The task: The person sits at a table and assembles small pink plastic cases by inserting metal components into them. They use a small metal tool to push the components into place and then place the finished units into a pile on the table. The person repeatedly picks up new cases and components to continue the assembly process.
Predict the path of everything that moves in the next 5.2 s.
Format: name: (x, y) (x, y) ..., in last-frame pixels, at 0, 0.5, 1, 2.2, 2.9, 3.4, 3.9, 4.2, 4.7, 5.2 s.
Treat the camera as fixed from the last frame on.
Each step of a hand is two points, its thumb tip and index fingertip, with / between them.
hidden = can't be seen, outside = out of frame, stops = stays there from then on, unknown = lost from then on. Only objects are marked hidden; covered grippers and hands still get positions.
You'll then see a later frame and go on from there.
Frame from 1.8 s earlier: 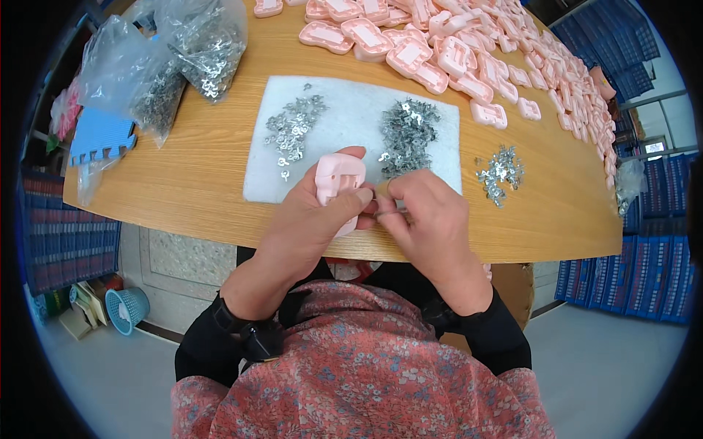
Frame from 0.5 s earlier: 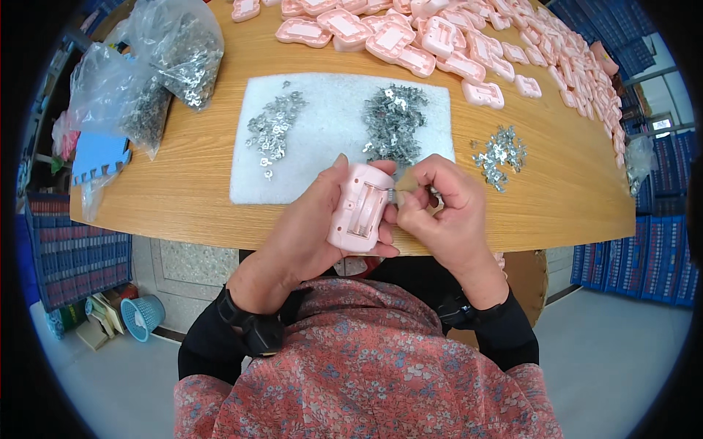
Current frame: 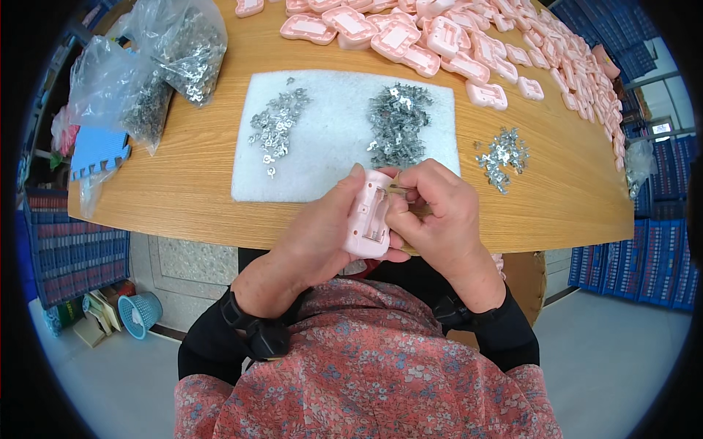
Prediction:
pink plastic case: (370, 214) (374, 217) (380, 222) (387, 228) (389, 221) (390, 228) (382, 220) stops
small screwdriver: (409, 192) (422, 191) (429, 195) hidden (424, 202) (412, 205) (434, 193) (409, 198) (408, 198) (441, 193)
left hand: (351, 167)/(400, 185) (361, 169)/(402, 186) (369, 171)/(402, 176) (379, 175)/(407, 179) (379, 174)/(407, 173) (394, 184)/(408, 176) (376, 171)/(405, 176) (383, 180)/(406, 176) (387, 177)/(412, 180) (376, 174)/(410, 179)
right hand: (395, 197)/(402, 186) (390, 193)/(396, 183) (395, 194)/(390, 188) (405, 199)/(394, 193) (415, 207)/(421, 197) (407, 211)/(416, 200) (415, 200)/(420, 189) (405, 206)/(413, 197) (407, 203)/(414, 195) (412, 193)/(416, 187)

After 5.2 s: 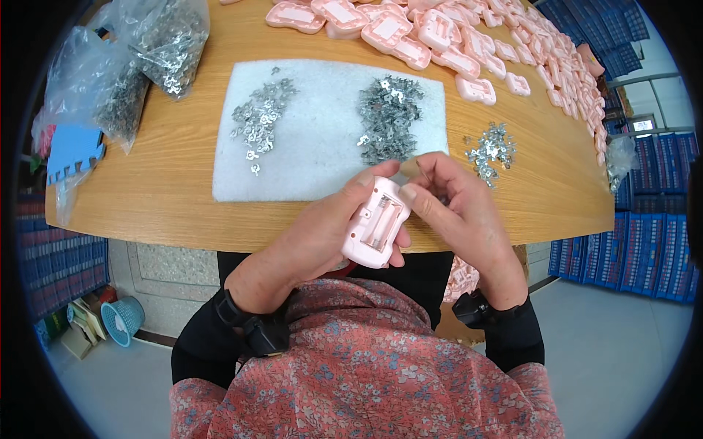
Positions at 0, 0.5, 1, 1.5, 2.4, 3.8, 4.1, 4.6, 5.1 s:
pink plastic case: (376, 223) (389, 228) (362, 219) (359, 220) (352, 225) (237, 221) (288, 213) (316, 214) (317, 218)
small screwdriver: (435, 190) (444, 190) (447, 199) (437, 203) (422, 190) (312, 146) (343, 174) (352, 180) (375, 175)
small metal battery contact: hidden hidden hidden hidden hidden (281, 169) (306, 186) (322, 184) (330, 194)
left hand: (367, 170)/(400, 175) (379, 217)/(395, 184) (378, 187)/(399, 196) (371, 187)/(396, 201) (361, 183)/(387, 203) (217, 196)/(252, 164) (249, 168)/(308, 153) (287, 166)/(337, 161) (288, 172)/(334, 165)
right hand: (405, 190)/(408, 183) (409, 205)/(410, 204) (415, 202)/(408, 184) (401, 206)/(398, 191) (389, 206)/(386, 202) (291, 172)/(300, 166) (319, 187)/(329, 177) (340, 188)/(349, 180) (342, 185)/(339, 178)

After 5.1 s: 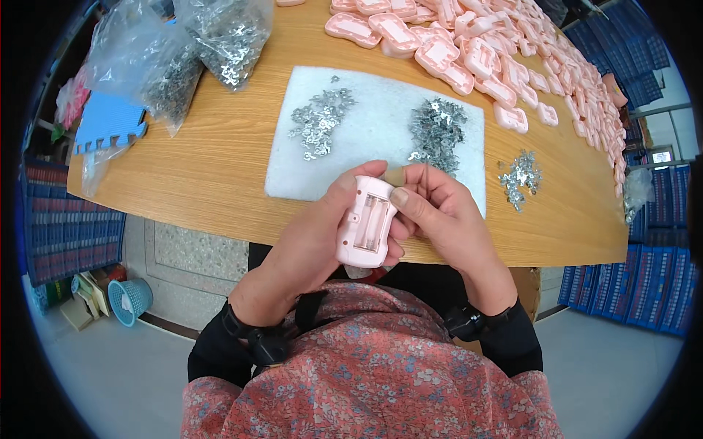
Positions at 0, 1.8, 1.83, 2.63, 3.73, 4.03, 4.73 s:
pink plastic case: (367, 222) (373, 235) (373, 236) (480, 275) hidden hidden hidden
pink plastic case: (393, 30) (393, 30) (393, 30) (393, 30) (402, 37) (398, 15) (378, 202)
small screwdriver: (425, 189) (441, 203) (442, 203) (534, 271) (532, 277) (515, 233) (524, 129)
left hand: (347, 176)/(386, 175) (384, 202)/(422, 203) (387, 204)/(424, 203) (448, 230)/(460, 237) (404, 34)/(415, 26) (424, 34)/(413, 21) (369, 154)/(413, 172)
right hand: (395, 194)/(391, 187) (410, 219)/(404, 198) (411, 220)/(403, 198) (509, 280)/(500, 269) (534, 273)/(530, 271) (504, 229)/(507, 221) (519, 137)/(524, 127)

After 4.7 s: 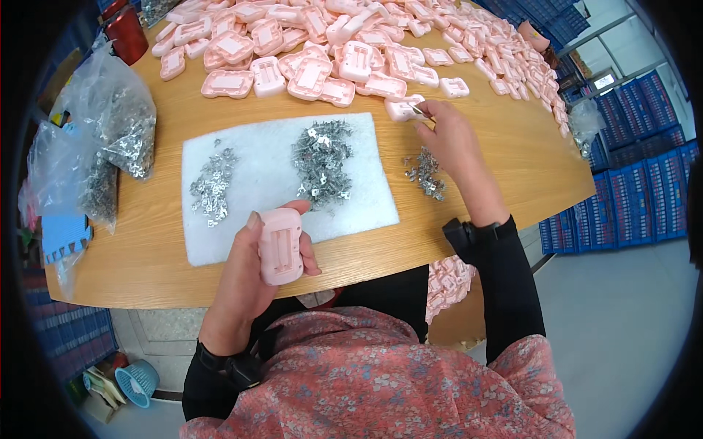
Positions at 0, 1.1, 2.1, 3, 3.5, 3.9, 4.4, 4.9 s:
pink plastic case: (280, 246) (277, 246) (299, 255) (318, 266) (323, 267) (328, 266) (327, 251) (315, 243)
small screwdriver: (423, 114) (401, 150) (322, 221) (352, 216) (356, 234) (363, 211) (367, 206) (345, 225)
small metal contact plate: hidden hidden (302, 226) (324, 241) (330, 241) (334, 241) (334, 224) (323, 219)
left hand: (252, 209)/(305, 205) (245, 206)/(303, 206) (272, 214)/(323, 221) (295, 219)/(342, 236) (307, 222)/(332, 214) (314, 236)/(326, 216) (312, 212)/(337, 201) (297, 207)/(330, 201)
right hand: (419, 125)/(422, 112) (410, 153)/(413, 150) (320, 228)/(324, 220) (329, 232)/(322, 225) (331, 242)/(327, 233) (342, 236)/(337, 229) (347, 225)/(344, 215) (357, 241)/(345, 217)

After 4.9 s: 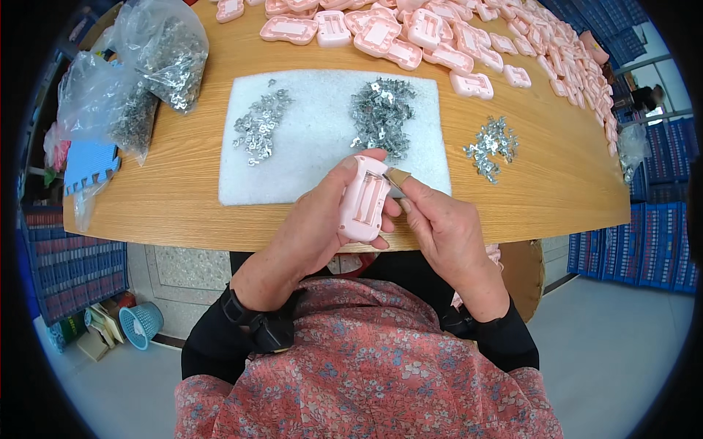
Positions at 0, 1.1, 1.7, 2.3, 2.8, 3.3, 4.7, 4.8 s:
pink plastic case: (364, 199) (369, 201) (366, 201) (386, 224) (351, 206) (352, 208) (334, 219) (332, 217)
small screwdriver: (397, 187) (385, 183) (411, 176) (411, 180) (421, 188) (413, 216) (423, 163) (424, 163)
left hand: (351, 158)/(385, 160) (358, 160)/(384, 160) (351, 159)/(385, 159) (372, 203)/(392, 182) (354, 167)/(388, 173) (360, 173)/(392, 177) (343, 198)/(367, 186) (344, 199)/(365, 181)
right hand: (406, 207)/(399, 177) (422, 215)/(399, 180) (420, 202)/(416, 183) (404, 194)/(399, 211) (410, 197)/(395, 188) (395, 218)/(389, 198) (410, 166)/(418, 155) (412, 166)/(419, 156)

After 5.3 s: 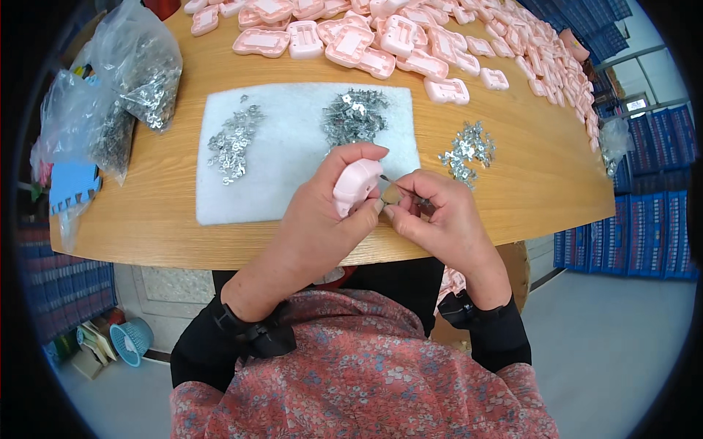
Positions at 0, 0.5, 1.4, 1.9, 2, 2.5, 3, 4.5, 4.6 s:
pink plastic case: (356, 187) (355, 183) (353, 212) (359, 228) (357, 229) (360, 236) (370, 238) (342, 234) (341, 234)
small screwdriver: (408, 193) (408, 184) (401, 195) (387, 200) (404, 198) (399, 207) (405, 196) stops
small metal battery contact: (382, 205) (383, 206) (378, 197) (368, 207) (368, 207) (370, 215) hidden hidden hidden
left hand: (375, 202)/(378, 156) (379, 198)/(377, 148) (335, 162)/(386, 172) (346, 181)/(386, 194) (344, 180)/(384, 191) (351, 183)/(382, 185) (361, 219)/(374, 193) (351, 202)/(384, 217) (351, 201)/(384, 219)
right hand: (391, 212)/(396, 200) (389, 206)/(389, 213) (386, 203)/(393, 192) (381, 212)/(388, 199) (384, 210)/(391, 196) (380, 213)/(371, 201) (384, 213)/(382, 196) (373, 220)/(382, 216) (373, 220)/(382, 217)

